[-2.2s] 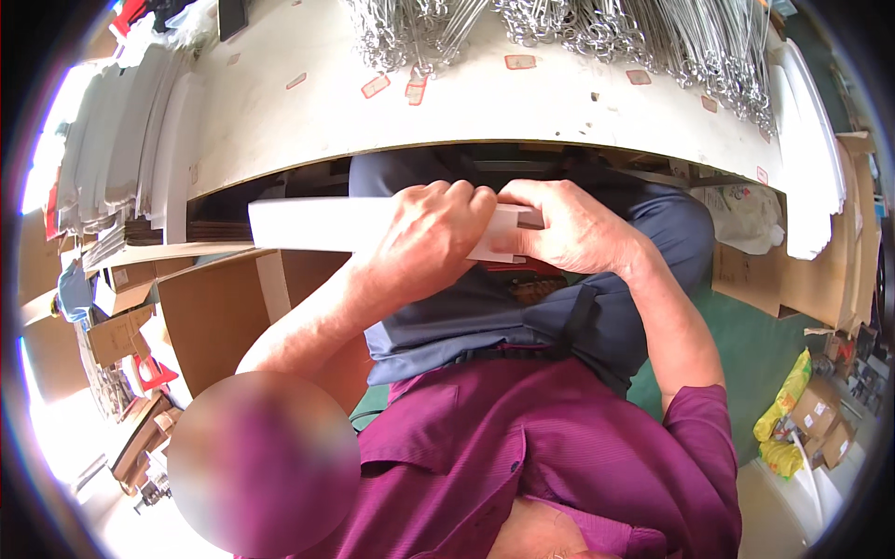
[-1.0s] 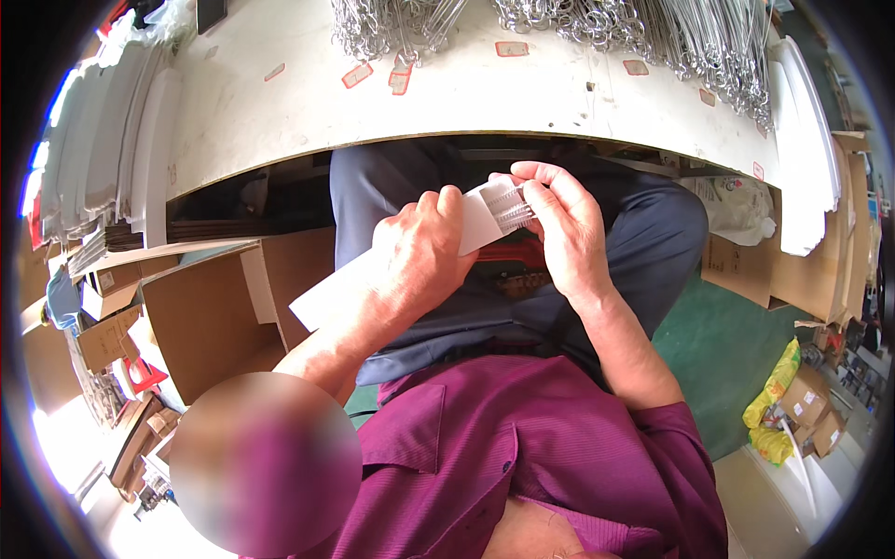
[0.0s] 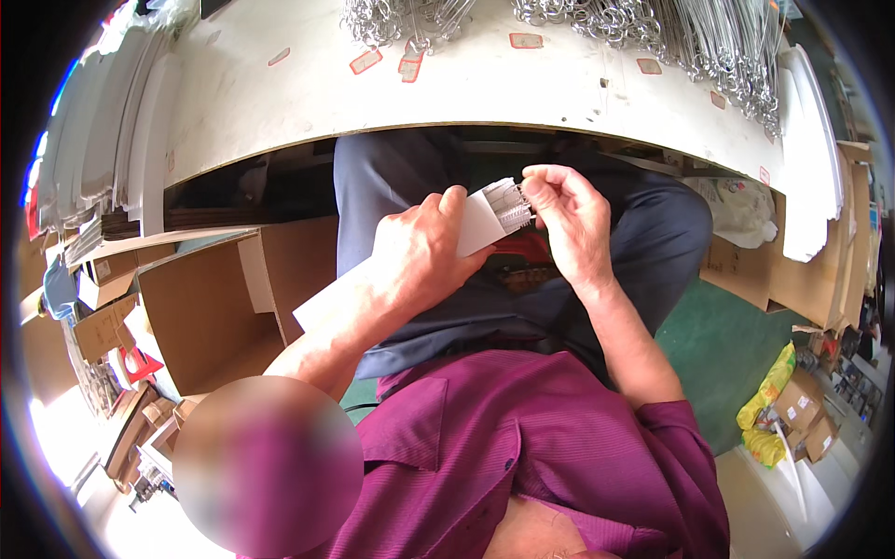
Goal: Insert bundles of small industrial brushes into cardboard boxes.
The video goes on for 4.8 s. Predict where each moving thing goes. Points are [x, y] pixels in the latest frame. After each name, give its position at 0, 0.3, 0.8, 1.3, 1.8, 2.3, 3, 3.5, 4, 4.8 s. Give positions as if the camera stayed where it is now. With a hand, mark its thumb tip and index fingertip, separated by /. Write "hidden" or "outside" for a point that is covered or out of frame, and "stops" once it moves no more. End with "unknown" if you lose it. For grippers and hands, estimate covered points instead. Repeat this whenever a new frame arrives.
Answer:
long white cardboard box: [401, 259] [404, 260] [403, 262] [411, 263] [424, 275] [424, 276] [427, 269] [428, 270] [437, 253] [157, 141]
bundle of white-bristled brushes: [510, 208] [502, 202] [493, 204] hidden hidden hidden hidden hidden hidden hidden
left hand: [477, 246]/[456, 205] [487, 244]/[460, 203] [481, 245]/[457, 201] [504, 248]/[477, 185] [497, 251]/[491, 194] [492, 244]/[470, 181] [489, 246]/[468, 204] [489, 244]/[470, 193] [493, 243]/[469, 199] [181, 133]/[175, 134]
right hand: [524, 185]/[521, 186] [493, 232]/[502, 185] [495, 232]/[507, 180] [517, 221]/[491, 205] [511, 216]/[502, 188] [485, 210]/[487, 204] [496, 196]/[497, 207] [485, 221]/[487, 190] [493, 214]/[491, 181] [549, 92]/[550, 88]

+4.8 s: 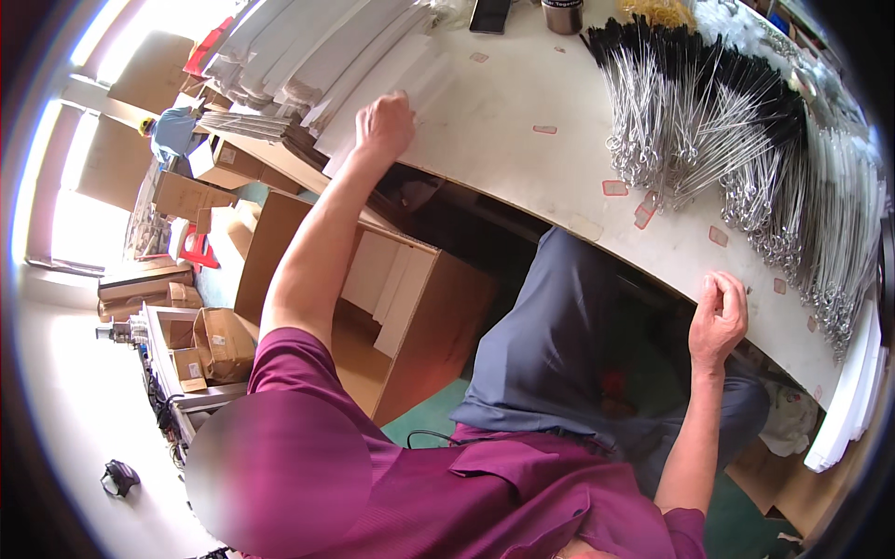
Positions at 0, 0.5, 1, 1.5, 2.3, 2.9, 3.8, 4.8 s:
long white cardboard box: hidden hidden hidden hidden [848, 390] [741, 291] [658, 280] [663, 284]
left hand: [410, 114]/[403, 109] [364, 152]/[311, 144] [360, 150]/[338, 167] [375, 169]/[367, 173] [618, 233]/[633, 217] [678, 336]/[709, 317] [678, 311]/[718, 280] [673, 319]/[713, 285]
right hand: [712, 279]/[713, 276] [711, 280]/[712, 275] [708, 279]/[709, 275] [751, 327]/[758, 324] [816, 436]/[835, 435] [757, 394]/[791, 363] [716, 341]/[739, 326] [735, 349]/[744, 331]

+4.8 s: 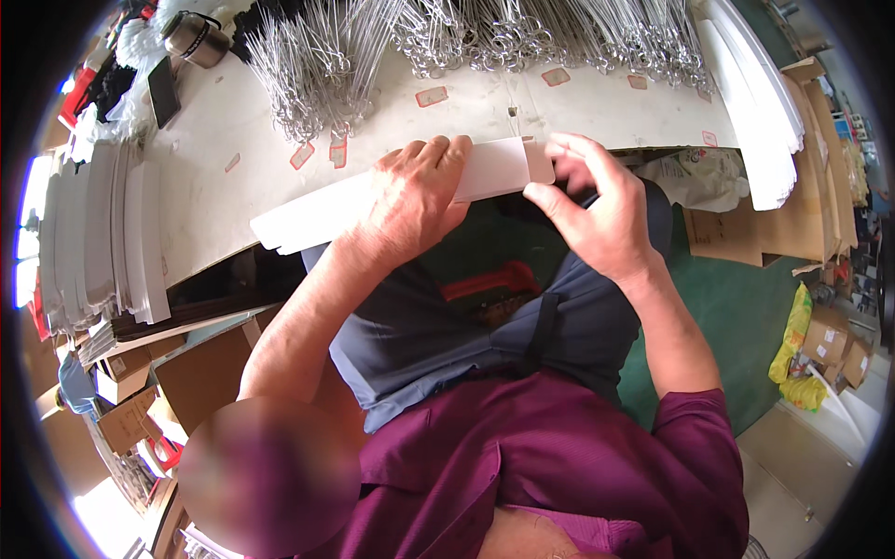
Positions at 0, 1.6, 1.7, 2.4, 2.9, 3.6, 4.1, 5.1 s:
long white cardboard box: [403, 193] [439, 142] [439, 142] [435, 160] [431, 161] [410, 261] [408, 288] [409, 320]
left hand: [455, 206]/[464, 143] [435, 174]/[416, 117] [432, 170]/[412, 114] [450, 197]/[421, 136] [362, 220]/[328, 171] [455, 262]/[427, 217] [474, 269]/[454, 202] [474, 280]/[443, 221]
right hand: [536, 181]/[539, 154] [517, 151]/[496, 107] [517, 146]/[495, 105] [472, 193]/[465, 126] [537, 161]/[543, 105] [508, 222]/[516, 183] [480, 245]/[479, 243] [469, 252]/[463, 248]

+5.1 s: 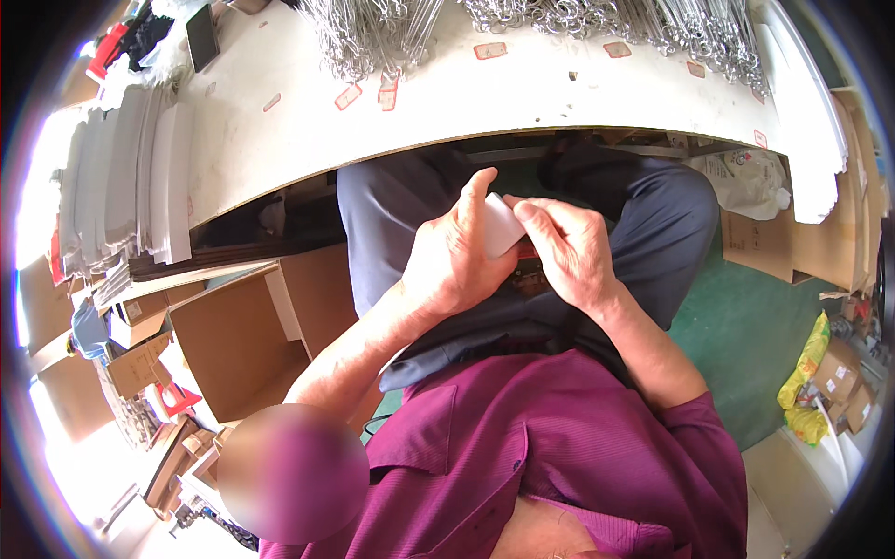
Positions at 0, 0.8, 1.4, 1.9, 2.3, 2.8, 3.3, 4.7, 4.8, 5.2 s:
long white cardboard box: [447, 273] [446, 269] [443, 267] [413, 250] [291, 215] [261, 167] stops
bundle of black-tipped wire brushes: hidden hidden hidden hidden hidden hidden outside outside [547, 3] [554, 31]
left hand: [516, 243]/[491, 178] [506, 237]/[493, 197] [502, 234]/[489, 183] [500, 231]/[473, 165] [303, 159]/[279, 155] [440, 62]/[409, 64] [418, 58]/[408, 61] [466, 107]/[466, 90] [466, 107]/[467, 91] [477, 128]/[474, 114]
right hand: [517, 211]/[510, 207] [518, 199]/[520, 212] [489, 227]/[495, 183] [514, 180]/[508, 151] [541, 107]/[540, 93] [535, 92]/[538, 90] [532, 95]/[534, 94] [481, 44]/[474, 53] [487, 45]/[478, 53] [535, 35]/[514, 52]

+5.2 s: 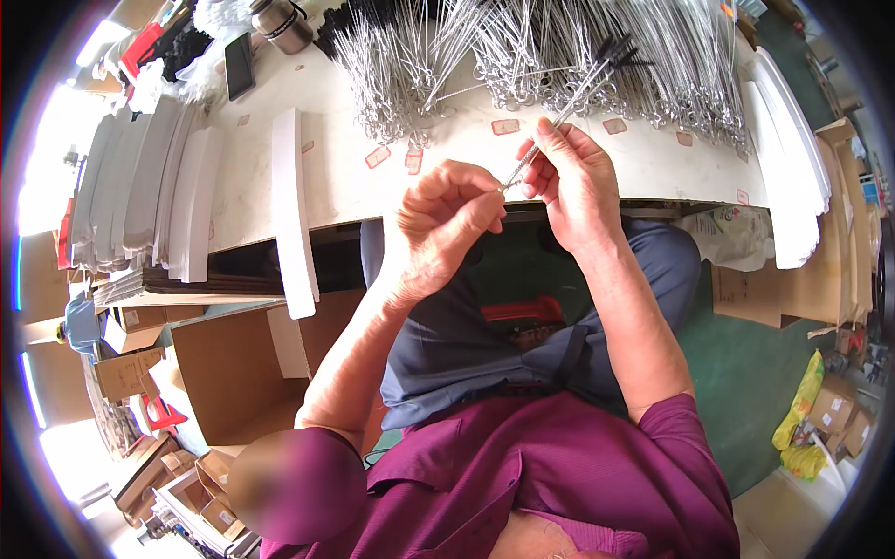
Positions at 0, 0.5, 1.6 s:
bundle of black-tipped wire brushes: [562, 117] [545, 124] [547, 112]
left hand: [494, 201]/[492, 189] [476, 188]/[487, 197] [506, 187]/[501, 185]
right hand: [546, 119]/[527, 132] [542, 128]/[522, 130] [546, 124]/[542, 150]

